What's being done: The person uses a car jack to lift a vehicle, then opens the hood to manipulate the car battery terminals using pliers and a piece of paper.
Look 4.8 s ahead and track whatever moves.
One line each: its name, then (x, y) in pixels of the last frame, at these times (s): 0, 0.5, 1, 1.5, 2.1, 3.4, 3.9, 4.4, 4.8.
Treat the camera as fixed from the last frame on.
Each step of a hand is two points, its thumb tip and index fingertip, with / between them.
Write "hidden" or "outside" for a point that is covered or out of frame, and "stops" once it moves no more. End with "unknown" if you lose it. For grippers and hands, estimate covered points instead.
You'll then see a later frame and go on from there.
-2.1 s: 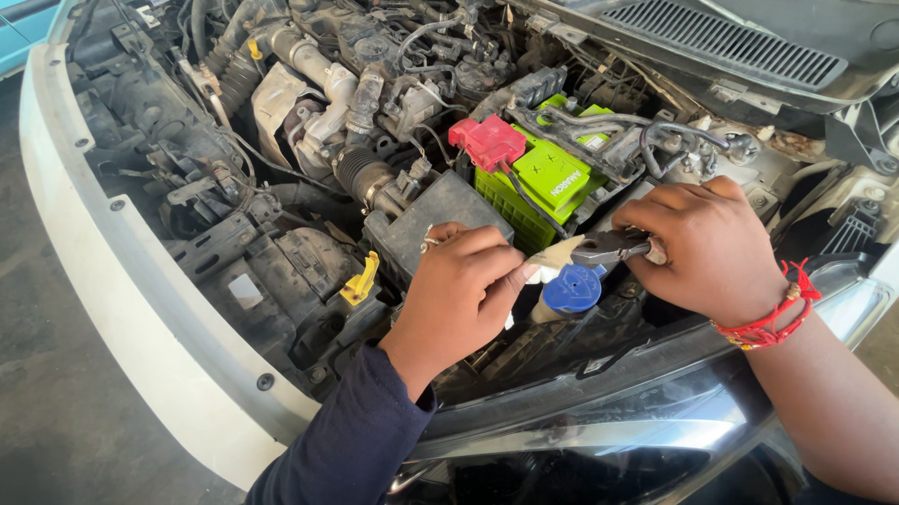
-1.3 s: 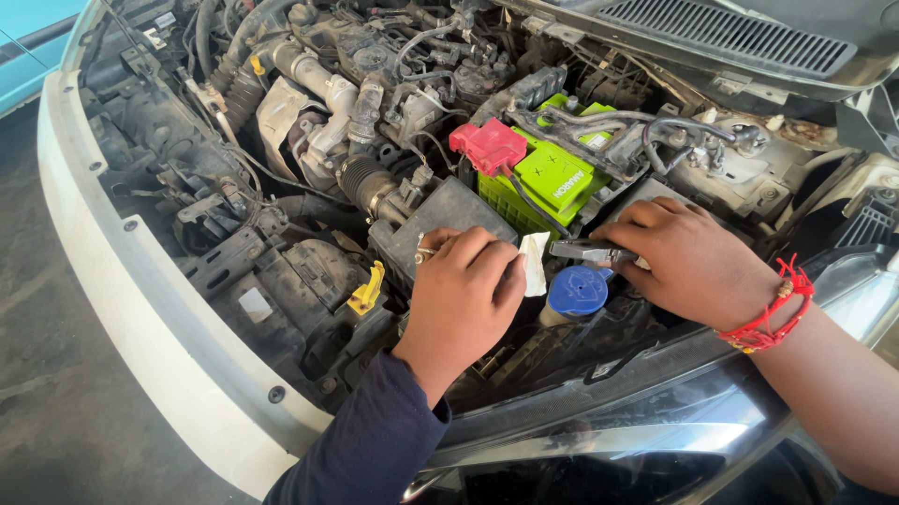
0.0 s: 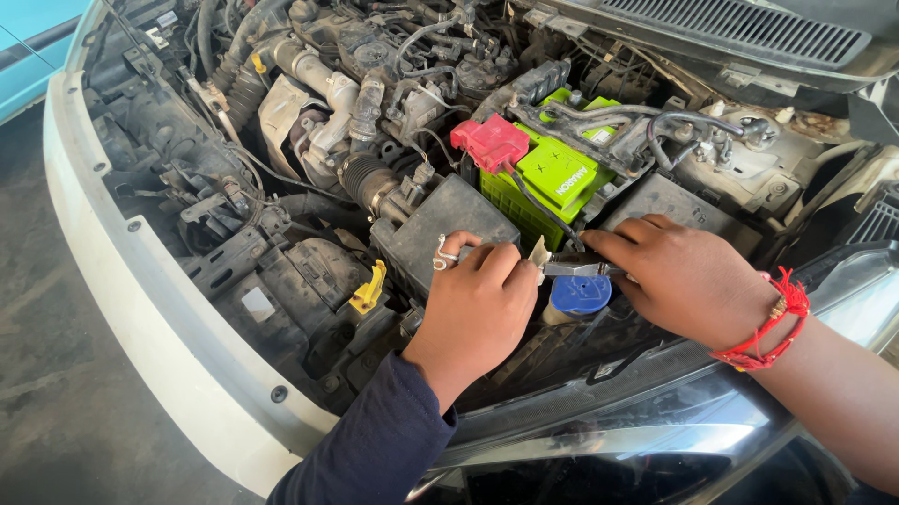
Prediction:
pliers with pink-red handles: (597, 267) (598, 266) (602, 262) (609, 267) (603, 267) (600, 252) (603, 256) (610, 253) (606, 259)
piece of white paper: (539, 260) (538, 268) (530, 275) (534, 283) (523, 287) (521, 256) (535, 261) (531, 272) (526, 274)
left hand: (532, 278)/(525, 283) (532, 284)/(526, 281) (514, 278)/(511, 276) (514, 281)/(507, 281) (508, 282)/(498, 286) (515, 275)/(499, 261) (529, 288)/(521, 278) (521, 291)/(505, 301) (510, 290)/(495, 294)
right hand: (621, 283)/(582, 232) (615, 283)/(596, 238) (610, 281)/(597, 241) (615, 285)/(597, 245) (614, 284)/(599, 246) (604, 270)/(592, 239) (604, 276)/(593, 248) (618, 266)/(601, 232) (621, 277)/(598, 239)

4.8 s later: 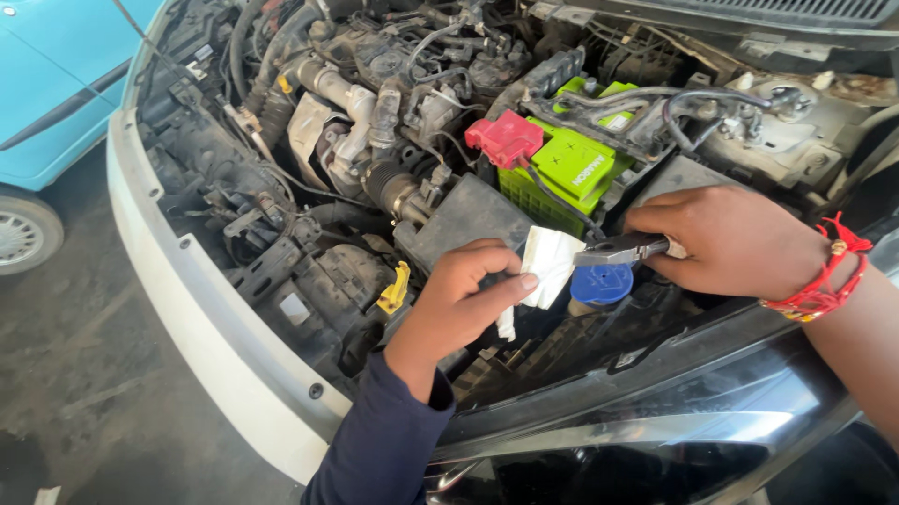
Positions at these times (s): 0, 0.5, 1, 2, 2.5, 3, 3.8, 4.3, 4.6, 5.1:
pliers with pink-red handles: (638, 248) (616, 274) (617, 276) (638, 262) (642, 255) (644, 253) (647, 238) (619, 251) (647, 235) (631, 256)
piece of white paper: (549, 265) (521, 244) (547, 256) (564, 260) (567, 257) (569, 259) (577, 233) (541, 239) (578, 223) (562, 259)
left hand: (529, 282)/(515, 286) (521, 270)/(496, 273) (543, 281)/(521, 278) (554, 282)/(538, 283) (555, 278)/(539, 280) (553, 278)/(539, 282) (565, 260)/(549, 253) (533, 235)/(507, 262) (471, 240)/(461, 242) (550, 252)/(564, 228)
right hand: (654, 267)/(629, 227) (636, 291)/(602, 253) (629, 293)/(595, 255) (646, 275)/(626, 229) (652, 270)/(630, 229) (648, 268)/(626, 226) (662, 251)/(646, 213) (634, 267)/(624, 227) (663, 239)/(654, 196) (656, 269)/(634, 225)

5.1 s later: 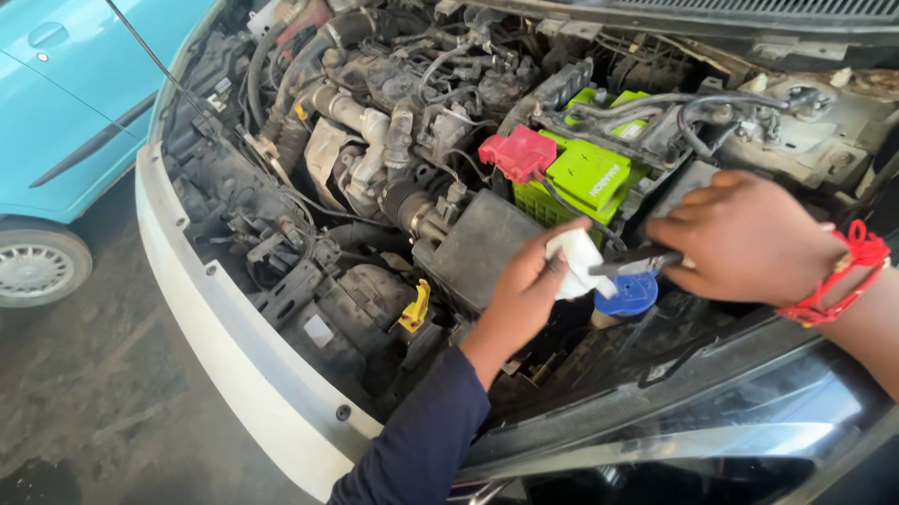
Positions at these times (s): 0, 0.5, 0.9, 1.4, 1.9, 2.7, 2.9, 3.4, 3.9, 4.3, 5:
pliers with pink-red handles: (649, 260) (645, 272) (628, 261) (656, 222) (653, 217) (617, 288) (578, 297) (606, 267) (625, 130) (615, 154) (573, 265)
piece of white paper: (579, 262) (584, 262) (568, 247) (564, 306) hidden hidden hidden hidden hidden hidden hidden
left hand: (567, 256)/(580, 232) (590, 251)/(591, 270) (556, 235)/(558, 239) (558, 297)/(549, 307) (540, 334)/(542, 315) (688, 335)/(686, 290) (644, 321)/(646, 297) (628, 308)/(628, 304) (604, 261)/(590, 280) (564, 214)/(567, 230) (474, 129)/(502, 133)
right hand: (675, 273)/(652, 229) (670, 284)/(651, 245) (664, 273)/(638, 242) (665, 245)/(649, 205) (666, 240)/(662, 195) (643, 312)/(626, 264) (610, 316)/(579, 261) (607, 321)/(587, 229) (627, 204)/(636, 113) (621, 198)/(609, 117) (614, 290)/(543, 247)

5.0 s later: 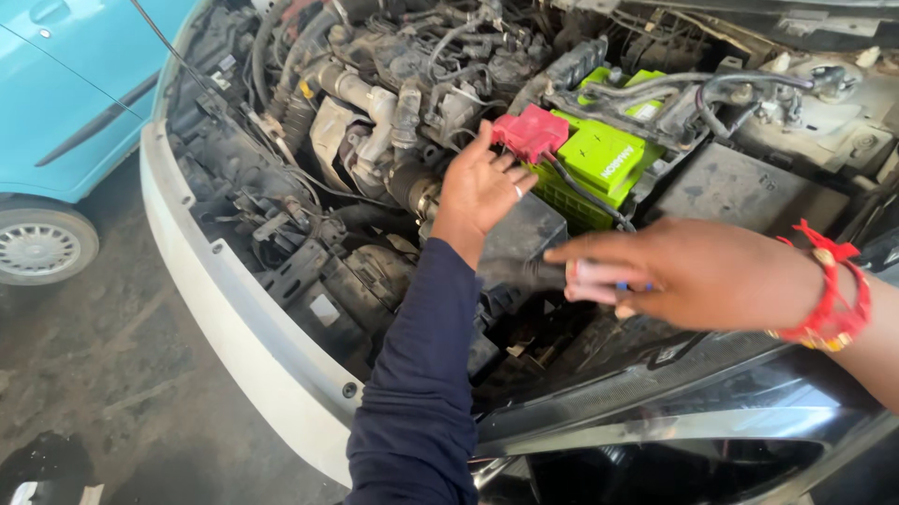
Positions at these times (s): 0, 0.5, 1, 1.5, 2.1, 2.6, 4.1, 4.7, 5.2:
pliers with pink-red handles: (576, 278) (595, 377) (595, 367) (618, 351) (618, 350) (619, 350) (611, 381) (616, 384) (607, 381)
red battery terminal cover: (530, 132) (552, 125) (549, 135) (582, 116) (627, 74) (589, 77) (556, 101) (560, 100) (559, 95)
left hand: (482, 125)/(511, 130) (475, 141)/(499, 140) (482, 150)/(483, 143) (540, 167)/(534, 121) (561, 147)/(567, 99) (573, 131)/(587, 83) (580, 127)/(580, 92) (578, 116)/(581, 88) (575, 111)/(579, 89)
right hand: (617, 306)/(546, 257) (665, 362)/(577, 346) (654, 354)/(613, 347) (670, 357)/(633, 347) (694, 334)/(698, 321) (649, 359)/(604, 334) (647, 382)/(597, 357) (650, 388)/(604, 363) (640, 390)/(597, 360)

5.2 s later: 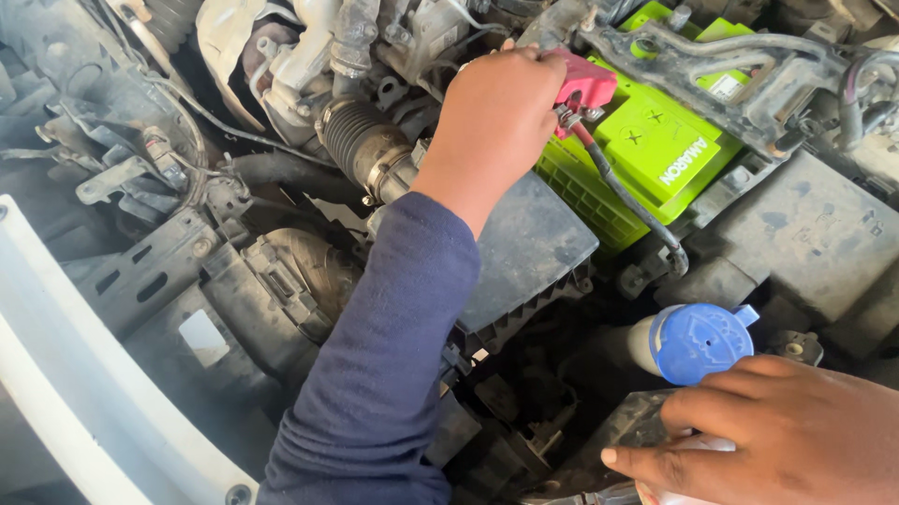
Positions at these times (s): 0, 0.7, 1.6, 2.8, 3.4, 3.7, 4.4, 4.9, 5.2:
pliers with pink-red handles: (646, 492) (643, 487) (642, 485) (646, 486) (636, 489) (637, 490) (627, 489) (620, 494) (621, 493)
red battery terminal cover: (573, 79) (591, 32) (582, 71) (551, 94) (536, 80) (541, 86) (516, 78) (514, 64) (545, 46)
left hand: (547, 102)/(550, 70) (586, 72)/(547, 10) (540, 85)/(575, 14) (567, 112)/(522, 34) (554, 111)/(506, 31) (502, 92)/(507, 42) (488, 90)/(451, 103) (496, 96)/(494, 69) (503, 102)/(498, 33)
right hand: (695, 502)/(625, 460) (690, 480)/(622, 461) (690, 483)/(623, 457) (674, 489)/(617, 456) (677, 477)/(610, 458) (673, 471)/(610, 457) (666, 472)/(602, 458) (658, 476)/(593, 461) (655, 479)/(594, 461)

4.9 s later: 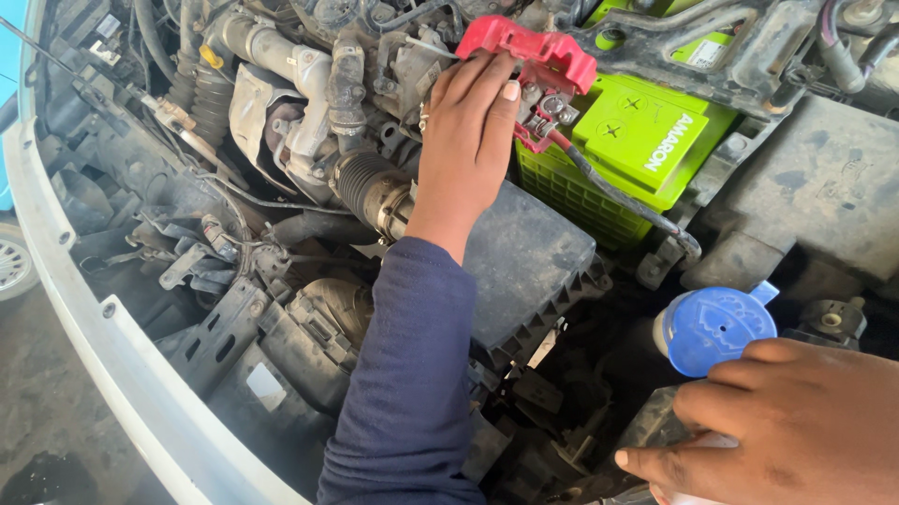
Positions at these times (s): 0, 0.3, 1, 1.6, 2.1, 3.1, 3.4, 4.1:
pliers with pink-red handles: (663, 497) (664, 496) (668, 493) (664, 493) (711, 135) (674, 159) (665, 169) (690, 154)
red battery terminal cover: (530, 49) (554, 29) (546, 31) (543, 25) (561, 27) (564, 22) (576, 27) (582, 4)
left hand: (510, 87)/(514, 56) (511, 95)/(505, 23) (531, 114)/(525, 31) (518, 112)/(539, 31) (530, 96)/(543, 29) (541, 84)/(544, 64) (510, 28)/(540, 26) (519, 18)/(550, 19)
right hand: (709, 483)/(636, 460) (705, 485)/(637, 460) (699, 484)/(632, 459) (704, 486)/(630, 466) (714, 167)/(680, 128) (724, 193)/(671, 136) (713, 202)/(682, 158) (734, 206)/(699, 131)

